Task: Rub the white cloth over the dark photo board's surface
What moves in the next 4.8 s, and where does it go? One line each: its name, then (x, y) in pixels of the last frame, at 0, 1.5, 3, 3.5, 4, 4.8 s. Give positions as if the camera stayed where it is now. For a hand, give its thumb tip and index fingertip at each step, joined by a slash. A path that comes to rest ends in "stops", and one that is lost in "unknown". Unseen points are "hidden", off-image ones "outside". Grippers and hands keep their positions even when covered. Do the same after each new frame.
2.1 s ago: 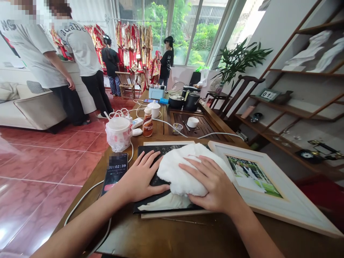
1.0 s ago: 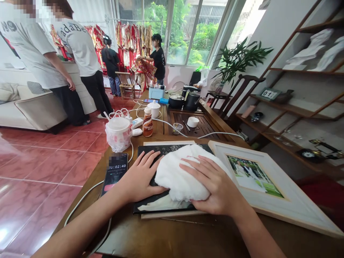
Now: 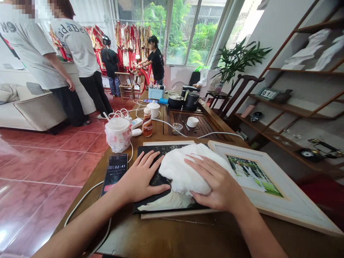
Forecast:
right hand: (194, 188)/(186, 162) (192, 188)/(187, 161) (191, 193)/(185, 163) stops

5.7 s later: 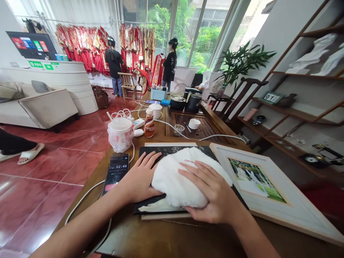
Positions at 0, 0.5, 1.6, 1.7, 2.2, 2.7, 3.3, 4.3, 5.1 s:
white cloth: (188, 176) (188, 176) (195, 171) (193, 173) (189, 176) (192, 173) (193, 173) (193, 172) (185, 181)
left hand: (166, 194)/(169, 162) (167, 194)/(168, 161) (171, 190)/(169, 158) (170, 192)/(169, 159) (169, 193)/(169, 161) (162, 181)/(156, 145) (156, 165)/(151, 140) (169, 199)/(171, 163) (166, 198)/(171, 166)
right hand: (189, 202)/(180, 172) (191, 201)/(181, 171) (194, 192)/(190, 165) (191, 198)/(185, 169) (192, 198)/(183, 173) (192, 194)/(184, 170) (193, 194)/(185, 170) (195, 192)/(185, 169) (188, 204)/(177, 180)

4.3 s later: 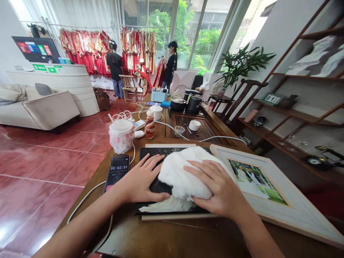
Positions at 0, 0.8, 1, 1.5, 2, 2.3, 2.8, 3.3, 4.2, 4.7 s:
white cloth: (193, 173) (184, 181) (197, 169) (194, 172) (192, 174) (196, 171) (197, 172) (195, 172) (193, 174) (191, 175)
right hand: (194, 193)/(185, 170) (188, 205)/(177, 181) (193, 189)/(187, 167) (193, 195)/(184, 174) (193, 196)/(183, 175) (194, 193)/(186, 173) (197, 194)/(187, 173) (195, 196)/(185, 174) (193, 198)/(182, 175) (191, 200)/(181, 176)

